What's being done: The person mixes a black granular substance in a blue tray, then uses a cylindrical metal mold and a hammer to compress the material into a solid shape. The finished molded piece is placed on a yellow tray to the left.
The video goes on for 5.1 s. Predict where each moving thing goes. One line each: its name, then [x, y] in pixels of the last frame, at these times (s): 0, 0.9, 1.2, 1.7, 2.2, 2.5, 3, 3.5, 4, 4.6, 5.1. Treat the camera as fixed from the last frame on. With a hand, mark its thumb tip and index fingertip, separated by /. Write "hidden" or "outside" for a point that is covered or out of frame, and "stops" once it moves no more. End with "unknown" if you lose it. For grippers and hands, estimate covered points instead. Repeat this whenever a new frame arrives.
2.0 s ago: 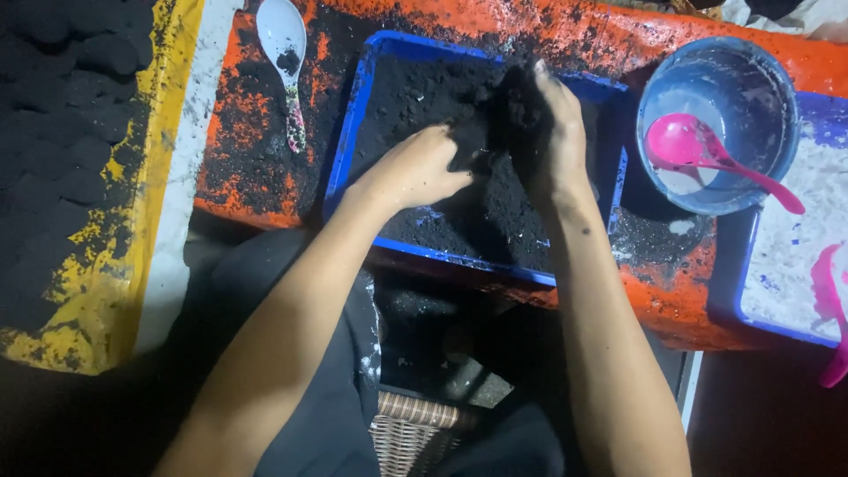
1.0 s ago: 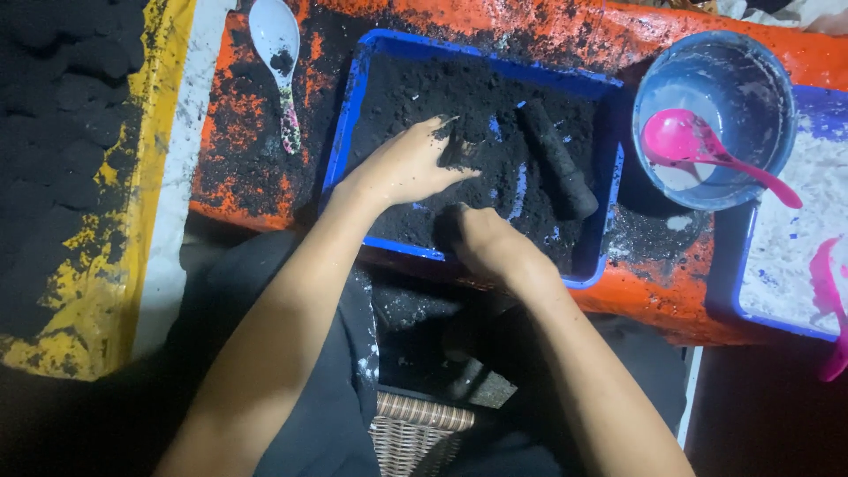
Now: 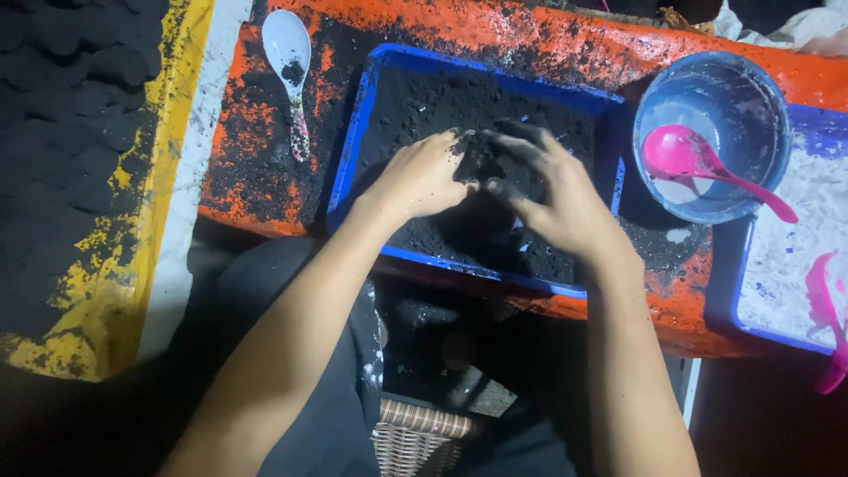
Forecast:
metal tube mold: [472, 159] [473, 157] [474, 156] [474, 156] [464, 168] [457, 173] [473, 182] [454, 175] [432, 170] [432, 168] [439, 169]
black tamping rod: hidden hidden hidden [556, 160] [544, 144] [513, 149] [497, 151] [444, 154] [429, 157] [380, 151] [400, 159]
left hand: [470, 182]/[466, 160] [481, 182]/[471, 152] [485, 180]/[474, 145] [484, 182]/[476, 146] [479, 191]/[470, 163] [467, 192]/[457, 180] [479, 201]/[474, 163] [462, 184]/[450, 164] [428, 186]/[430, 181] [434, 178]/[426, 155] [438, 191]/[430, 168]
right hand: [491, 192]/[489, 138] [489, 185]/[494, 131] [496, 185]/[494, 138] [563, 203]/[582, 181] [582, 160]/[608, 152] [560, 147]/[571, 150] [497, 156]/[560, 169] [461, 154]/[487, 142] [464, 149]/[451, 136] [374, 165]/[428, 152] [413, 160]/[443, 154]

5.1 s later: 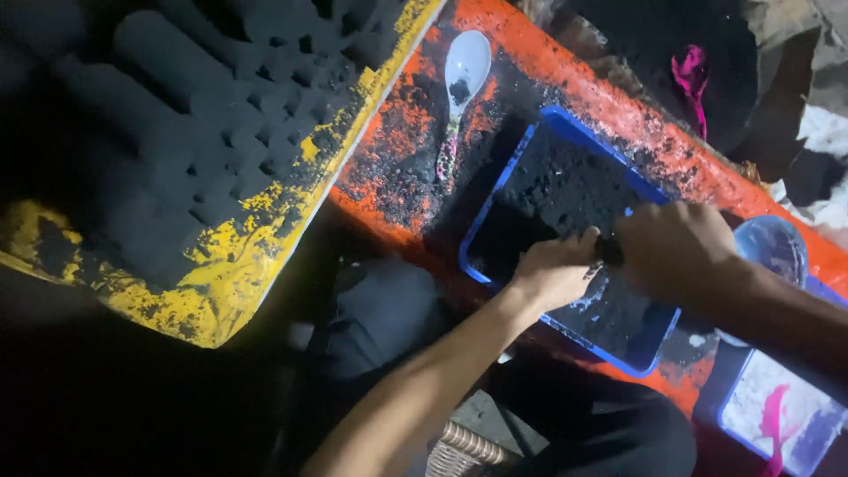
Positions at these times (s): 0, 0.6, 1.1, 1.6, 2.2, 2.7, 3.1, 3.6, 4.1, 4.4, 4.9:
metal tube mold: [598, 250] [605, 265] [653, 280] [653, 273] [629, 270] [630, 278] [635, 279] [629, 270] [630, 273] [653, 297] [736, 301]
black tamping rod: [613, 250] [646, 291] [648, 353] [644, 345] [619, 337] [621, 342] [626, 344] [615, 329] [616, 334] [636, 345] [700, 347]
black molded briquette: hidden hidden hidden hidden hidden hidden hidden hidden hidden [681, 254] [656, 234]
left hand: [590, 269]/[588, 245] [608, 282]/[614, 243] [675, 248]/[615, 229] [700, 231]/[640, 219] [654, 247]/[631, 252] [654, 263]/[632, 265] [657, 264]/[634, 266] [659, 260]/[638, 264] [661, 271]/[637, 275] [683, 288]/[658, 291] [678, 243]/[653, 198]
right hand: [617, 253]/[646, 259] [672, 287]/[675, 288] [655, 356]/[648, 343] [639, 346]/[638, 333] [606, 365]/[618, 351] [610, 366]/[614, 354] [624, 362]/[624, 348] [623, 339]/[606, 329] [631, 342]/[607, 327] [638, 333]/[627, 314] [691, 333]/[674, 328]

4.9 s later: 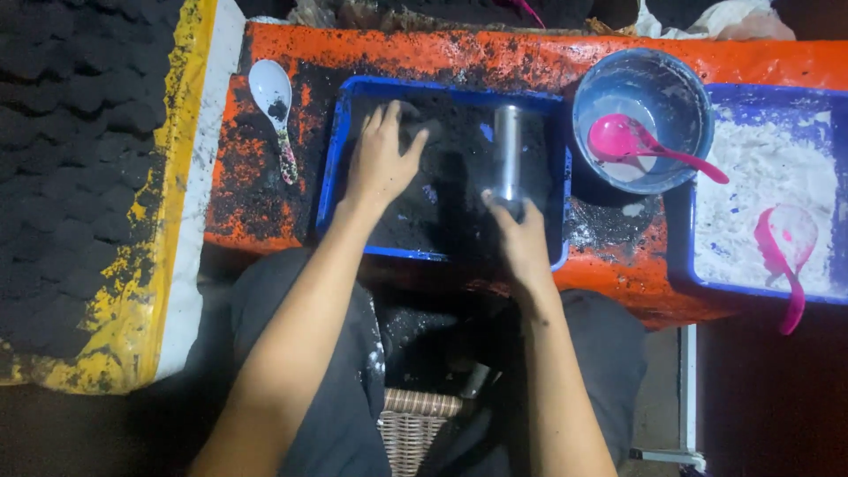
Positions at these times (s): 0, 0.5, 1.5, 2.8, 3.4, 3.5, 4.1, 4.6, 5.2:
metal tube mold: [509, 150] [524, 146] [540, 163] [509, 163] [509, 164] [508, 164] [512, 153] [476, 163] [439, 178]
black tamping rod: [509, 208] [521, 206] [542, 212] [519, 213] [519, 213] [518, 212] [518, 205] [492, 215] [460, 225]
black molded briquette: [417, 133] [424, 134] outside outside outside outside hidden hidden hidden
left hand: [428, 129]/[400, 105] [428, 151]/[414, 117] outside outside outside outside unknown
right hand: [478, 200]/[488, 204] [495, 190]/[505, 194] [514, 199]/[518, 205] [494, 203]/[505, 201] [495, 202]/[506, 204] [495, 203]/[506, 211] [486, 196]/[502, 201] [464, 211]/[481, 201] [440, 230]/[448, 216]

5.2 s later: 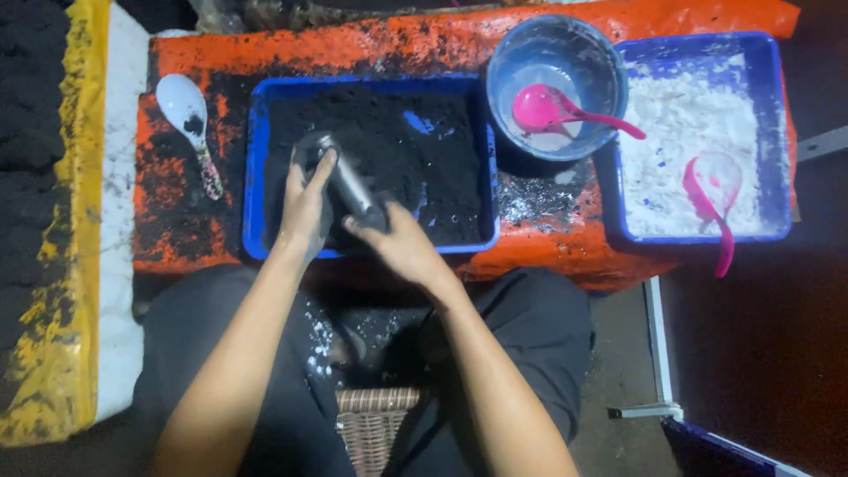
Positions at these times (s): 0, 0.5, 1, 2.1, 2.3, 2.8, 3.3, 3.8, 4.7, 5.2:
metal tube mold: [343, 175] [334, 185] [318, 186] [378, 182] [366, 182] [344, 174] [336, 186] [318, 195] [326, 173] [322, 162]
black tamping rod: [372, 220] [359, 224] [346, 227] [441, 166] [442, 169] [423, 169] [417, 174] [410, 182] [417, 168] [416, 169]
left hand: [343, 140]/[310, 138] [331, 138]/[299, 149] [316, 127]/[286, 154] [378, 206]/[372, 165] [355, 195]/[358, 179] [316, 184]/[336, 155] [316, 202]/[331, 192] [306, 223]/[313, 216] [311, 194]/[309, 196] [286, 152]/[303, 147]
right hand: [349, 227]/[362, 212] [330, 233]/[355, 216] [320, 237]/[347, 220] [458, 149]/[464, 153] [464, 142]/[504, 147] [479, 142]/[470, 176] [462, 151]/[460, 165] [430, 189]/[441, 171] [453, 175]/[458, 161] [476, 148]/[469, 155]

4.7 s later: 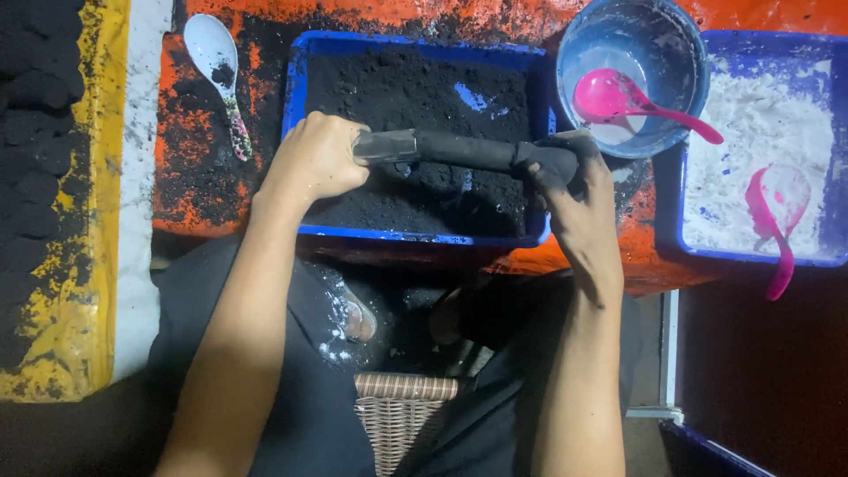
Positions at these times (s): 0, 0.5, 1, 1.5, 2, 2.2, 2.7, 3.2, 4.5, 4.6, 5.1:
metal tube mold: [380, 147] [377, 134] [289, 73] [371, 91] [303, 52] [296, 47] [294, 55] [376, 96] [367, 120] [360, 117] [355, 112]
black tamping rod: [490, 155] [485, 154] [542, 138] [462, 127] stops
left hand: [362, 169]/[359, 171] [339, 118]/[360, 115] [337, 92]/[326, 98] [395, 113]/[363, 87] [333, 59]/[331, 58] [323, 54]/[323, 46] [314, 53]/[318, 52] [400, 107]/[393, 100] [381, 145]/[376, 115] [380, 140]/[371, 119] [378, 134]/[367, 113]
right hand: [537, 169]/[540, 152] [566, 140]/[548, 146] [557, 148]/[568, 144] [426, 210]/[444, 142] [341, 204]/[345, 115] [355, 188]/[345, 131] [380, 128]/[373, 113] [474, 25]/[457, 36] [441, 147]/[441, 107] [431, 173]/[426, 116] [383, 229]/[364, 197]

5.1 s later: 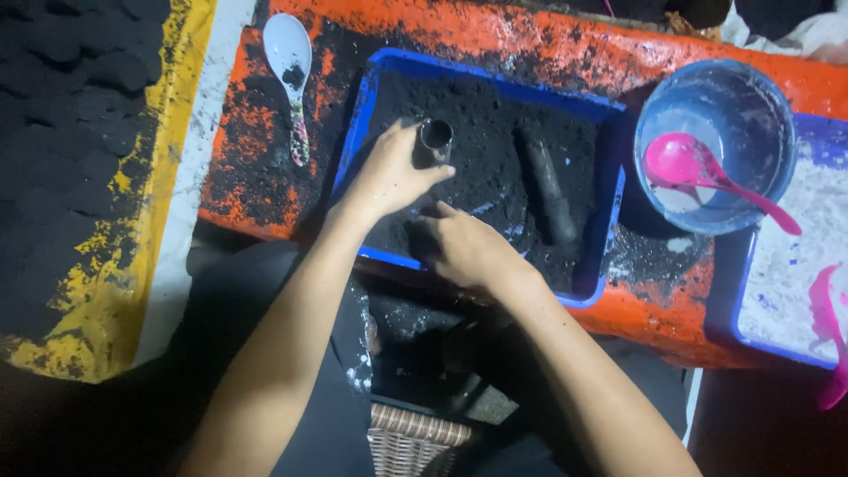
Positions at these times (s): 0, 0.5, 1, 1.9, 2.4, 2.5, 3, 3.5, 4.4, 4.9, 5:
metal tube mold: [432, 143] [447, 149] [472, 152] [446, 144] [444, 145] [442, 145] [472, 155] [466, 150] [452, 149] [442, 166] [443, 169]
left hand: [451, 170]/[442, 146] [461, 175]/[451, 153] [468, 187]/[458, 154] [464, 170]/[446, 154] [461, 170]/[447, 156] [462, 170]/[448, 156] [473, 178]/[463, 149] [461, 181]/[459, 165] [474, 177]/[458, 160] [466, 199]/[453, 175] [464, 199]/[453, 178]
right hand: [434, 264]/[419, 226] [494, 193]/[487, 183] [492, 125]/[501, 105] [393, 252]/[396, 225] [454, 205]/[460, 202] [493, 167]/[499, 166] [562, 74]/[524, 92] [548, 81]/[524, 129] [461, 256]/[465, 198] [489, 280]/[523, 231] [462, 274]/[499, 226]

